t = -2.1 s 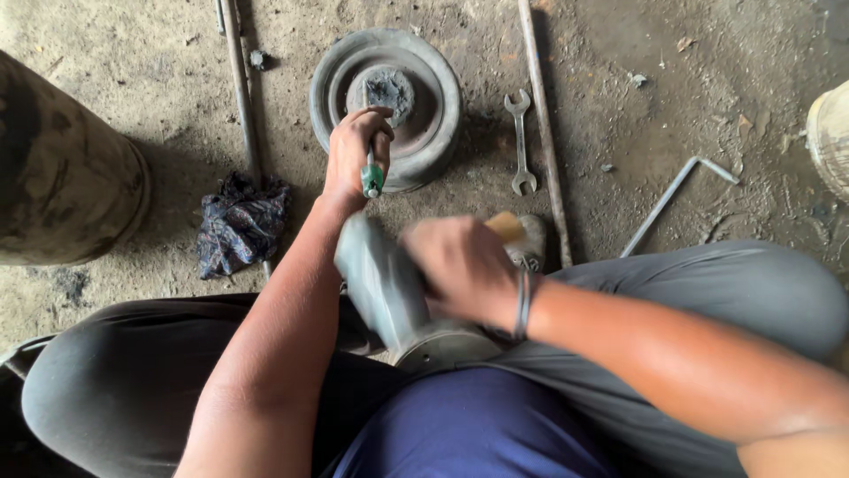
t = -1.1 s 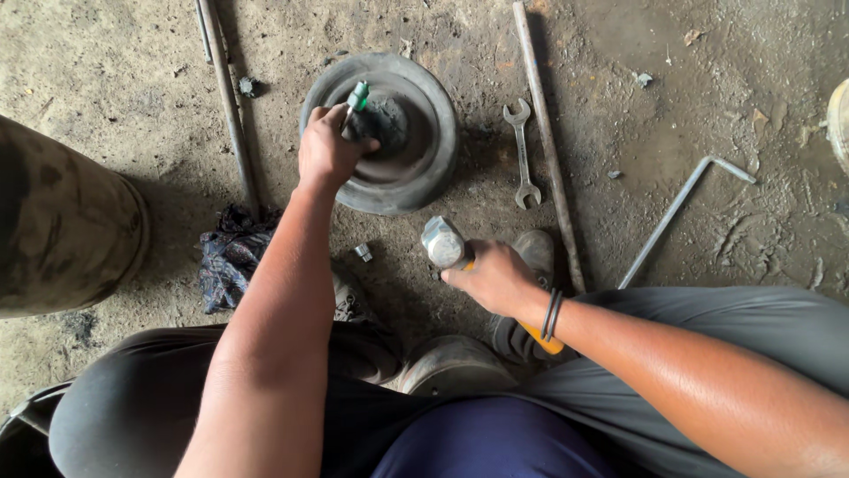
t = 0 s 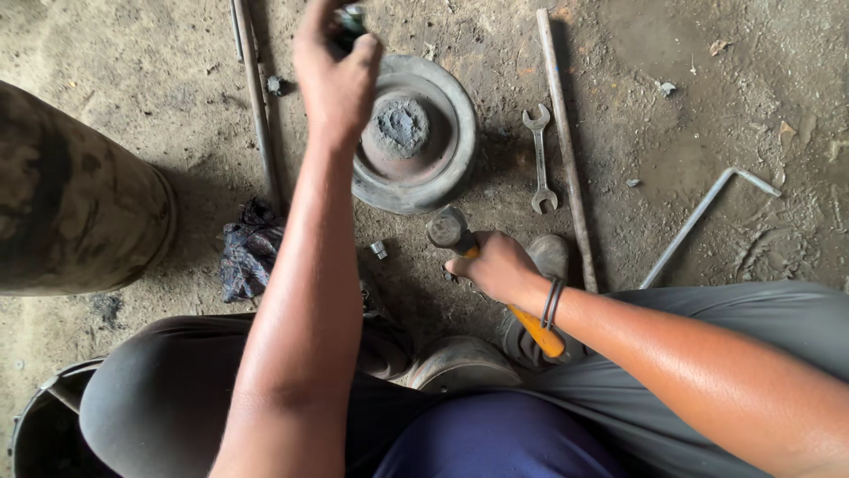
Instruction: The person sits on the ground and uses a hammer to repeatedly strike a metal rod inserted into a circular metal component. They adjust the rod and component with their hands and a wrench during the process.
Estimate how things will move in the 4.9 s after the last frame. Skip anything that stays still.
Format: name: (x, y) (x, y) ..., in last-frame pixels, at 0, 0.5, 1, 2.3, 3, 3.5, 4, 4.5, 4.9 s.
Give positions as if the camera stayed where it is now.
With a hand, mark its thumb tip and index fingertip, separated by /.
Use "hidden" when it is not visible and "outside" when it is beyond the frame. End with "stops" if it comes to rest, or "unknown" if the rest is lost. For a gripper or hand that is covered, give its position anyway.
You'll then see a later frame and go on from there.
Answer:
sledge hammer with orange handle: (462, 242) (472, 246) (482, 234) (573, 232) (689, 324) (624, 380) (614, 386) (645, 369) (582, 277)
green-handled screwdriver: (345, 29) (398, 38) (425, 81) (449, 176) (448, 169) (442, 169) (439, 168) stops
left hand: (355, 37)/(353, 1) (425, 46)/(432, 37) (446, 93)/(456, 90) (499, 203)/(498, 194) (490, 200)/(488, 190) (489, 201)/(469, 194) (479, 201)/(466, 193) stops
right hand: (451, 267)/(466, 263) (460, 270)/(476, 268) (466, 258)/(478, 261) (546, 255)/(546, 228) (605, 288)/(601, 284) (552, 303)/(553, 286) (543, 331)/(542, 306) (537, 321)/(543, 299) (522, 276)/(529, 267)

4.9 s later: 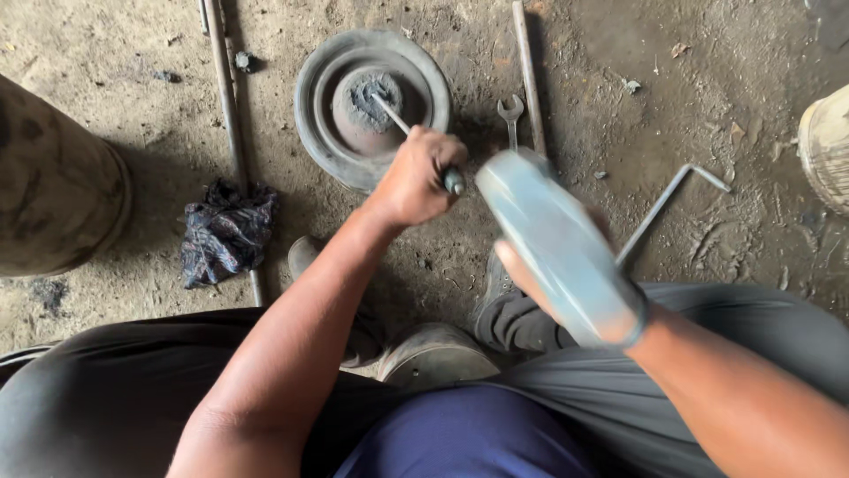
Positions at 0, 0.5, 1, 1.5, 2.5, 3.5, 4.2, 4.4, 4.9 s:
sledge hammer with orange handle: (560, 250) (569, 249) (539, 305) (593, 322) (565, 360) (504, 285) (489, 202) (481, 203) (508, 192)
green-handled screwdriver: (418, 143) (421, 141) (421, 136) (422, 136) (418, 136) (413, 133) (376, 125) (386, 124) (314, 110)
round grey metal wheel with hub: (373, 109) (373, 109) (373, 109) (373, 109) (373, 109) (373, 109) (373, 109) (373, 109) (380, 89)
left hand: (454, 180)/(452, 170) (455, 180)/(457, 166) (461, 174)/(453, 159) (459, 178)/(455, 162) (451, 176)/(448, 164) (446, 162)/(436, 155) (411, 165)/(413, 153) (427, 141)/(426, 126) (367, 90)/(359, 58)
right hand: (502, 247)/(509, 239) (522, 252)/(533, 232) (504, 267)/(510, 255) (507, 264)/(513, 258) (500, 264)/(512, 253) (481, 258)/(490, 249) (484, 235)/(491, 224) (480, 232)/(487, 217) (490, 216)/(501, 235)

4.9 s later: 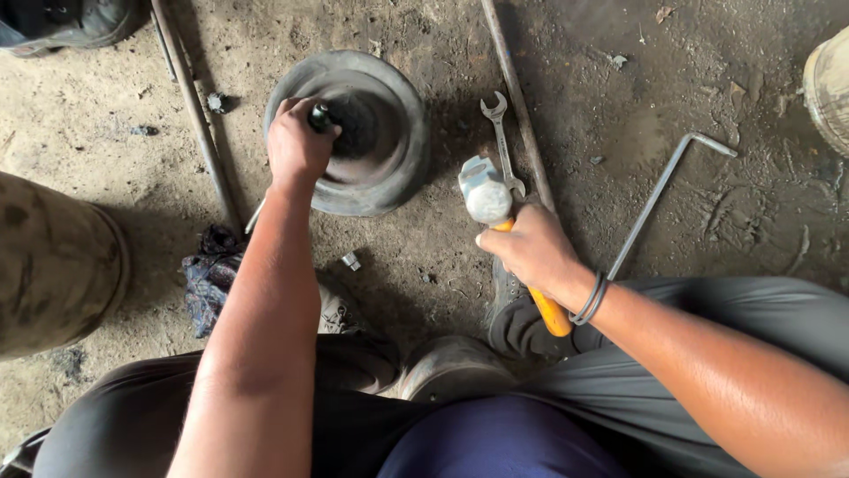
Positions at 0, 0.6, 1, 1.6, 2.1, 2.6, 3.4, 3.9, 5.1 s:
sledge hammer with orange handle: (495, 210) (470, 215) (470, 212) (552, 181) (533, 188) (563, 179) (541, 192) (535, 193) (621, 265)
green-handled screwdriver: (289, 162) (277, 136) (262, 101) (427, 166) (422, 158) (424, 172) (419, 170) (423, 167) (417, 161)
round grey metal wheel with hub: (348, 131) (348, 125) (347, 155) stops
left hand: (337, 130)/(323, 101) (309, 84)/(298, 83) (290, 89)/(276, 80) (499, 159)/(495, 136) (496, 163)/(489, 148) (481, 187)/(483, 180) (477, 188)/(481, 173) (479, 184)/(481, 171) (472, 172)/(461, 164)
right hand: (481, 238)/(497, 253) (467, 245)/(486, 254) (463, 243)/(481, 254) (521, 213)/(526, 225) (507, 220)/(511, 232) (523, 213)/(530, 222) (509, 227)/(517, 234) (506, 228)/(514, 235) (553, 253)/(549, 247)

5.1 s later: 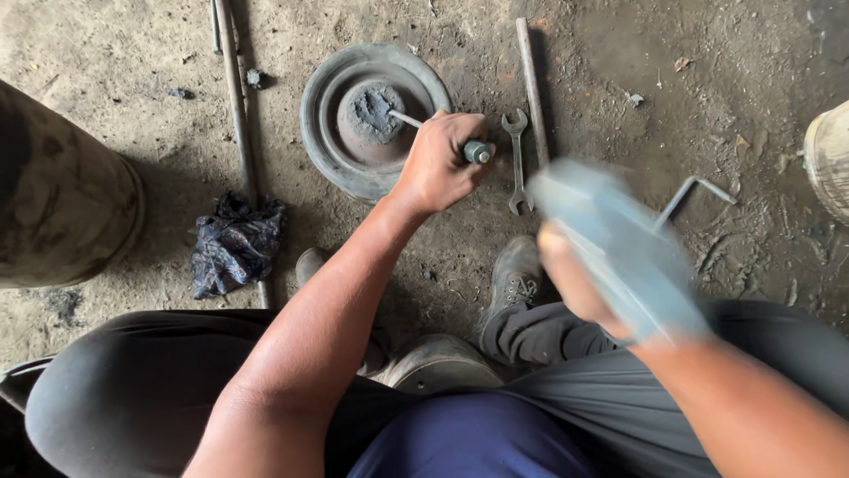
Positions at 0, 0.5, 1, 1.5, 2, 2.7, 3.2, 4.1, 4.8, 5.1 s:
sledge hammer with orange handle: (617, 252) (620, 232) (651, 232) (644, 225) (688, 212) (583, 132) (594, 86) (557, 143) (578, 169) (507, 175)
green-handled screwdriver: (442, 135) (446, 137) (449, 134) (445, 132) (452, 127) (453, 112) (453, 109) (441, 115) (417, 121) (410, 123)
left hand: (491, 155)/(483, 145) (501, 154)/(488, 148) (498, 158)/(490, 144) (494, 151)/(493, 139) (501, 144)/(493, 137) (514, 109)/(505, 105) (508, 97)/(501, 97) (489, 122)/(482, 120) (455, 140)/(440, 138) (460, 149)/(454, 143)
right hand: (555, 233)/(552, 229) (541, 216)/(541, 223) (554, 216)/(554, 224) (558, 217)/(556, 225) (578, 209)/(580, 223) (556, 160)/(561, 174) (560, 118)/(568, 131) (524, 164)/(529, 175) (515, 194)/(519, 195) (489, 202)/(491, 179)

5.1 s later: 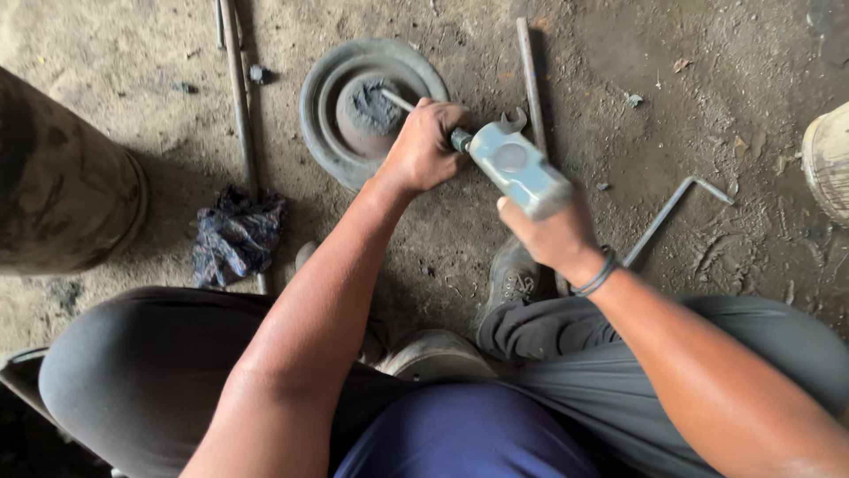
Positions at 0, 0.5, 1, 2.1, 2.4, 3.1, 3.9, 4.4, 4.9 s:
sledge hammer with orange handle: (520, 170) (526, 222) (554, 237) (501, 177) (458, 177) (433, 148) stops
green-handled screwdriver: (424, 117) (429, 126) (430, 120) (330, 125) (334, 130) (322, 146) (345, 136) (309, 110) (358, 117)
left hand: (473, 144)/(467, 137) (475, 158)/(461, 147) (470, 148)/(464, 142) (394, 116)/(403, 89) (377, 106)/(386, 85) (371, 109)/(354, 86) (397, 115)/(401, 107) (339, 102)/(316, 114) (388, 121)/(360, 129)
right hand: (501, 197)/(504, 173) (493, 224)/(499, 210) (499, 225)/(504, 216) (484, 209)/(490, 215) (453, 202)/(457, 201) (450, 176)/(451, 154) (429, 159)/(444, 154) (435, 147)/(450, 151) (438, 154)/(459, 154)

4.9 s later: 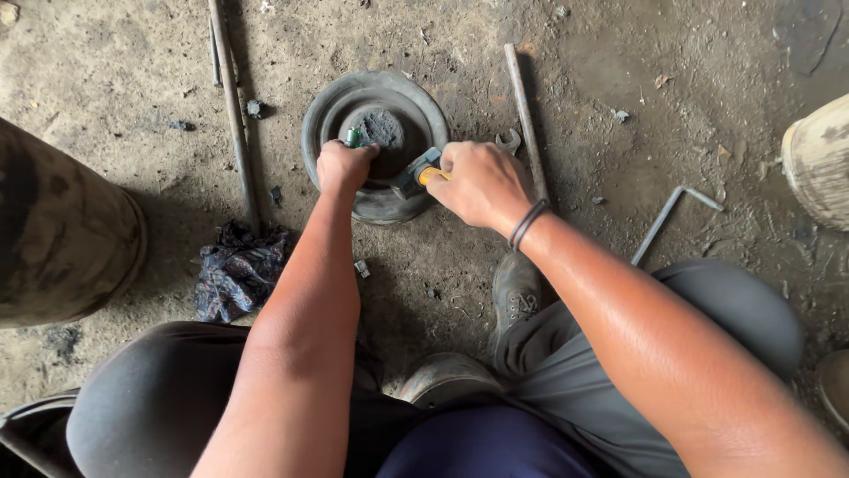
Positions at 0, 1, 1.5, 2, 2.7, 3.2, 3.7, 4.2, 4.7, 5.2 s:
sledge hammer with orange handle: (423, 174) (436, 174) (406, 174) (540, 29) (534, 221) (525, 248) (527, 243) (574, 224) (514, 197) (501, 221)
green-handled screwdriver: (349, 145) (440, 113) (419, 178) (415, 184) (412, 175) (415, 173) (414, 169) (411, 169) stops
left hand: (378, 147)/(352, 156) (477, 118)/(470, 101) (469, 208)/(466, 192) (476, 202)/(461, 201) (455, 203)/(462, 188) (457, 205)/(458, 193) (465, 193)/(455, 185) (467, 175)/(462, 170) (458, 183)/(451, 178) (473, 193)/(460, 178)
right hand: (430, 179)/(450, 177) (442, 184)/(455, 184) (448, 215)/(454, 196) (496, 91)/(500, 99) (526, 209)/(530, 192) (520, 224)/(531, 215) (517, 229)/(526, 218) (526, 223)/(536, 201) (505, 221)/(498, 203) (501, 234)/(508, 222)

